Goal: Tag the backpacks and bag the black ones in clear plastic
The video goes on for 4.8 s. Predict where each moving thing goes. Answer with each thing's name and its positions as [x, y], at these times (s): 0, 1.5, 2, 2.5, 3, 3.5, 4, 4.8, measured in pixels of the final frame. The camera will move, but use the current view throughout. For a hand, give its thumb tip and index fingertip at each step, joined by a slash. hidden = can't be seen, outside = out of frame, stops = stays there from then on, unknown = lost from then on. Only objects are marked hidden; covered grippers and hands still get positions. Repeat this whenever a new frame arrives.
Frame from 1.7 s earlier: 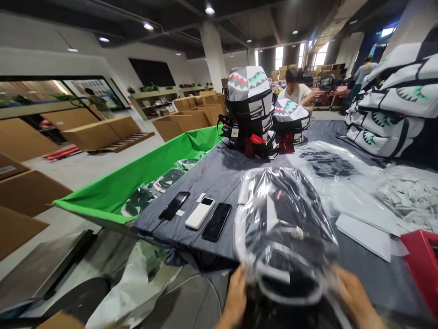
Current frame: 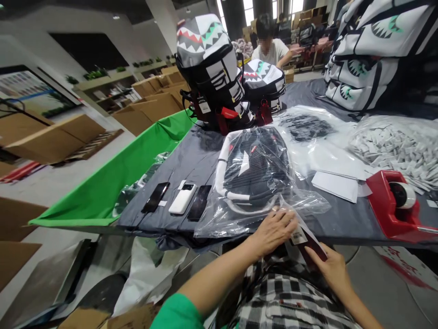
clear plastic bag: [257, 181] [259, 182] [261, 183] [265, 190] [263, 189] [268, 186] [268, 191] [263, 184]
left hand: [294, 231]/[296, 225] [303, 182]/[303, 174] unknown
right hand: [305, 248]/[307, 253] [316, 203]/[307, 193] [328, 224]/[332, 228] [344, 230]/[351, 240] [352, 227]/[346, 227] unknown

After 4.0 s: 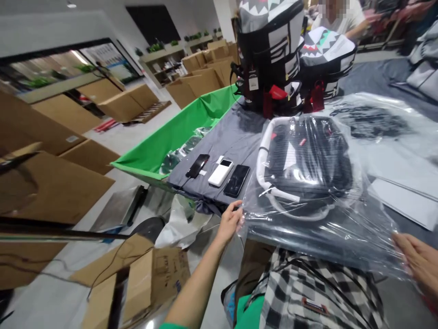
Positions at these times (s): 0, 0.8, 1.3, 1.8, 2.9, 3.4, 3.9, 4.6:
black backpack with white-wrapped straps: [306, 164] [306, 164] [306, 164] [312, 172] [310, 168] [309, 168] [304, 167] [306, 166]
clear plastic bag: [311, 187] [313, 179] [316, 184] [319, 185] [315, 179] [313, 180] [308, 175] [311, 176]
left hand: [243, 207]/[243, 204] [237, 207]/[245, 212] [288, 219]/[278, 198] [303, 222]/[294, 217] [299, 207]/[292, 212] [299, 202]/[293, 212] stops
right hand: [393, 237]/[392, 241] [434, 232]/[417, 238] [418, 225]/[408, 228] unknown

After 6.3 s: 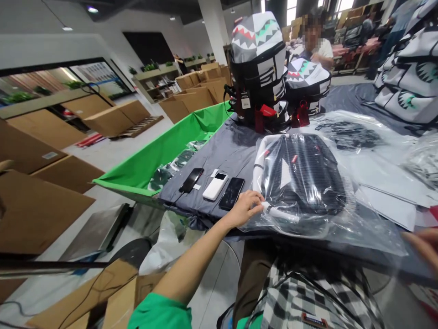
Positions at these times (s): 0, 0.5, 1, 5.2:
black and white shark-mouth backpack: [257, 43] [257, 43] [257, 43] [306, 185]
left hand: [265, 207]/[262, 211] [268, 208]/[259, 212] [268, 208]/[259, 213] [265, 184]/[261, 181]

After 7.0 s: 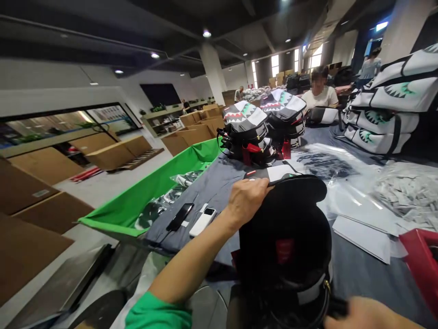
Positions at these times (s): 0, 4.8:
right hand: [324, 276]/[311, 256] [364, 230]/[349, 220]

